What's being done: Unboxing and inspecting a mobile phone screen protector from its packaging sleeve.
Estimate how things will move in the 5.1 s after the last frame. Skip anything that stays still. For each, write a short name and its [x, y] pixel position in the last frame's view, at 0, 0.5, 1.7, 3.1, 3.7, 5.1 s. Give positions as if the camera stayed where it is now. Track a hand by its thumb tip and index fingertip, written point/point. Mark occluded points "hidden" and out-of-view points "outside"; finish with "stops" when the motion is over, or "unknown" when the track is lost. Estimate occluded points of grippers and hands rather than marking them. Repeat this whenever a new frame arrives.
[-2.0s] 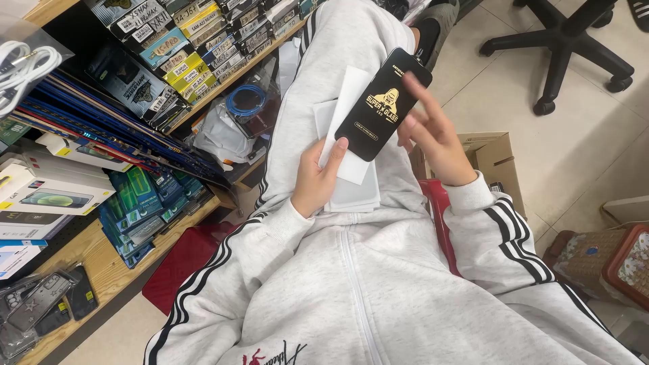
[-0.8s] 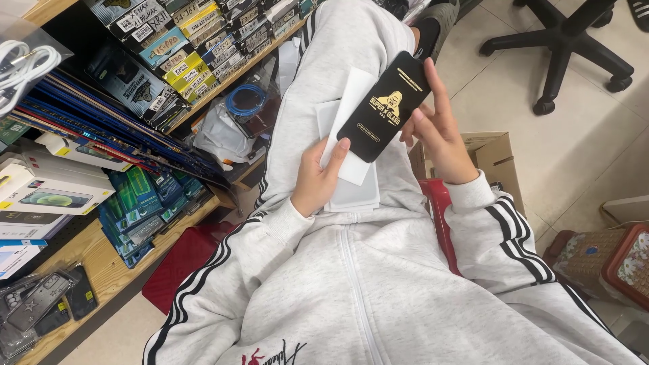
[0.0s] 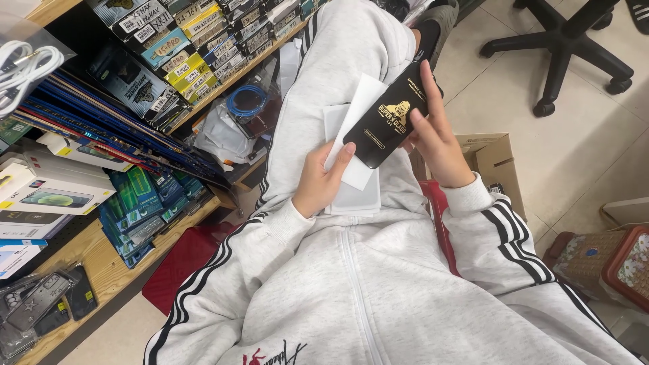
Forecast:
black screen protector with gold logo: [392, 115] [394, 115] [392, 115] [384, 104] [384, 105] [389, 110]
right hand: [416, 116]/[425, 73] [376, 163]/[351, 138] [419, 112]/[430, 65] [377, 179]/[353, 154] [405, 123]/[416, 71] [382, 148]/[374, 106]

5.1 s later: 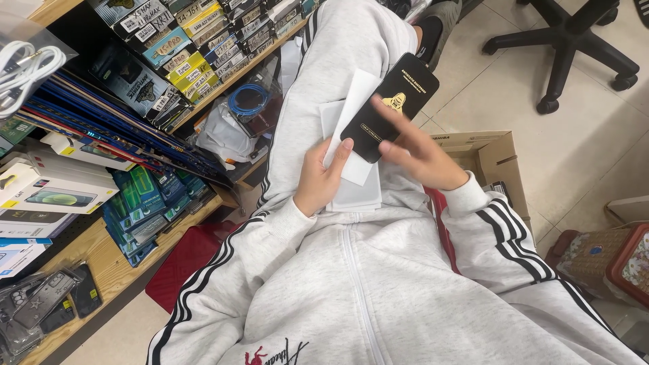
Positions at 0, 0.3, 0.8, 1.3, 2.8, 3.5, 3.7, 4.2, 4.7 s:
right hand: [383, 146]/[375, 104] [373, 161]/[352, 133] [377, 152]/[367, 110] [402, 120]/[401, 77] [384, 151]/[362, 117] [378, 181]/[351, 159] [381, 163]/[356, 154] [401, 130]/[412, 75] [390, 138]/[383, 96]

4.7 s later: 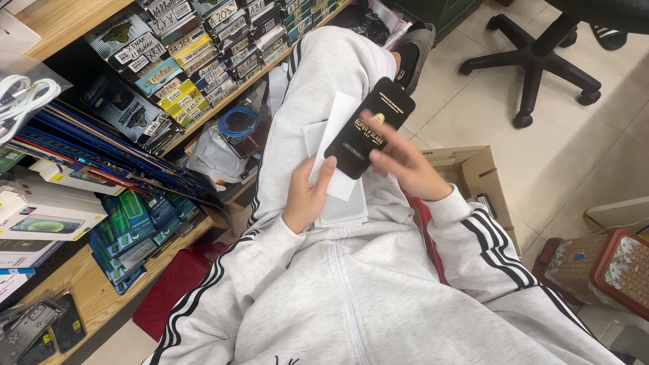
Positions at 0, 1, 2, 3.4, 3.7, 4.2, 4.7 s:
right hand: [372, 155]/[364, 116] [380, 137]/[396, 85] [368, 163]/[362, 117] [395, 132]/[410, 86] [376, 152]/[375, 106] [385, 149]/[381, 106] [364, 193]/[342, 177]

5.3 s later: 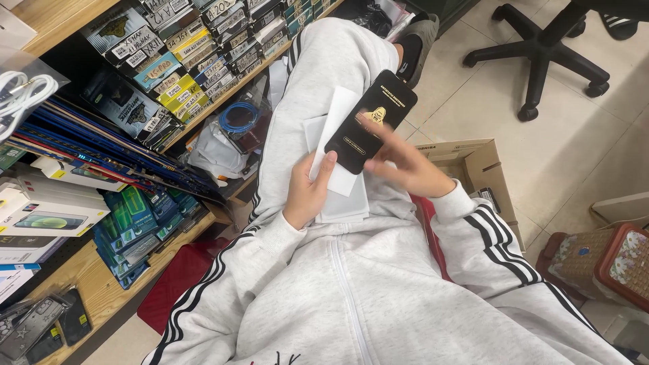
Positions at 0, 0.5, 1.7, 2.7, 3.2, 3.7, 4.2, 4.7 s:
black screen protector with gold logo: [371, 122] [375, 126] [376, 124] [378, 128] [389, 124] [373, 144] [400, 100] [393, 110]
white translucent sleeve: [336, 141] [338, 143] [340, 142] [345, 149] [353, 151] [344, 185] [349, 189] [352, 189]
left hand: [334, 144]/[339, 167] [335, 146]/[338, 169] [339, 147]/[341, 170] [348, 149]/[345, 175] [335, 154]/[353, 152] [341, 150]/[349, 163] [353, 157]/[353, 170] [352, 160]/[358, 167]
right hand: [368, 168]/[361, 117] [374, 148]/[377, 96] [360, 185]/[338, 147] [382, 127]/[375, 128] [393, 117]/[383, 114] [370, 137]/[370, 140] [410, 115]/[403, 112] [407, 114]/[396, 115]

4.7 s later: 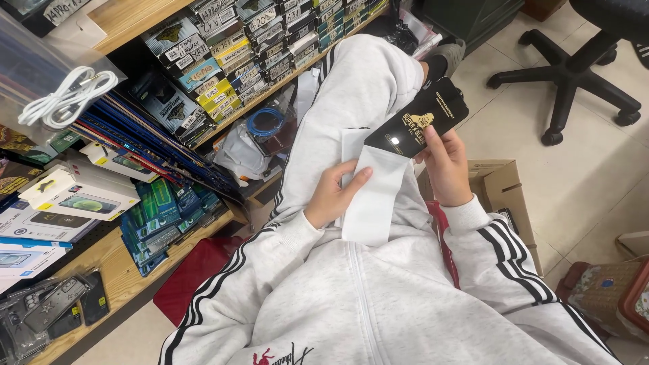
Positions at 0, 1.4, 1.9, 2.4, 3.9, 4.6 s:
black screen protector with gold logo: [418, 123] [419, 127] [412, 133] [409, 137] [398, 141] [385, 171]
right hand: [431, 127]/[420, 128] [432, 125]/[418, 132] [421, 125]/[404, 126] [416, 132]/[402, 128] [404, 136]/[396, 129] [416, 136]/[414, 125]

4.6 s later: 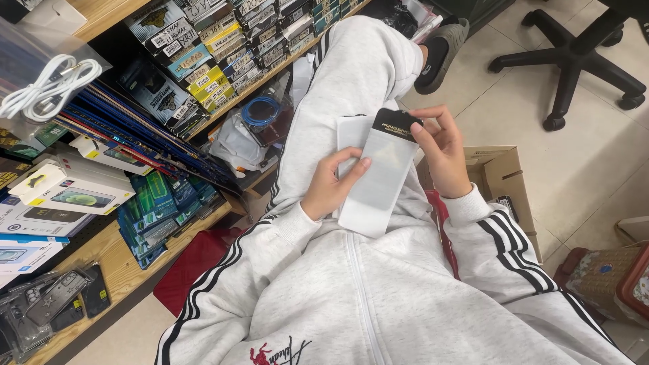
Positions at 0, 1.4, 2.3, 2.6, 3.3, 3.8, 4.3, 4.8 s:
black screen protector with gold logo: [383, 160] [504, 174] hidden hidden hidden hidden hidden hidden
white translucent sleeve: [377, 182] [502, 174] hidden hidden hidden hidden hidden hidden
white translucent sleeve: [355, 163] [355, 163] [355, 163] [355, 163] [366, 163] [380, 158] [375, 161] [379, 166]
black screen protector with gold logo: hidden [362, 162] [362, 162] [362, 162] [369, 161] [380, 158] [376, 161] [380, 166]
left hand: [372, 159]/[375, 157] [363, 150]/[374, 158] [364, 151]/[376, 156] [363, 152]/[375, 156] [369, 162]/[374, 155] [362, 156]/[354, 126] [369, 162]/[366, 144] [375, 168]/[371, 153]
right hand: [416, 124]/[414, 112] [538, 173]/[545, 167] [455, 222]/[459, 220] [454, 224]/[457, 222] [456, 116]/[441, 103] [402, 116]/[405, 96] [417, 106]/[405, 110] [402, 120]/[399, 123]

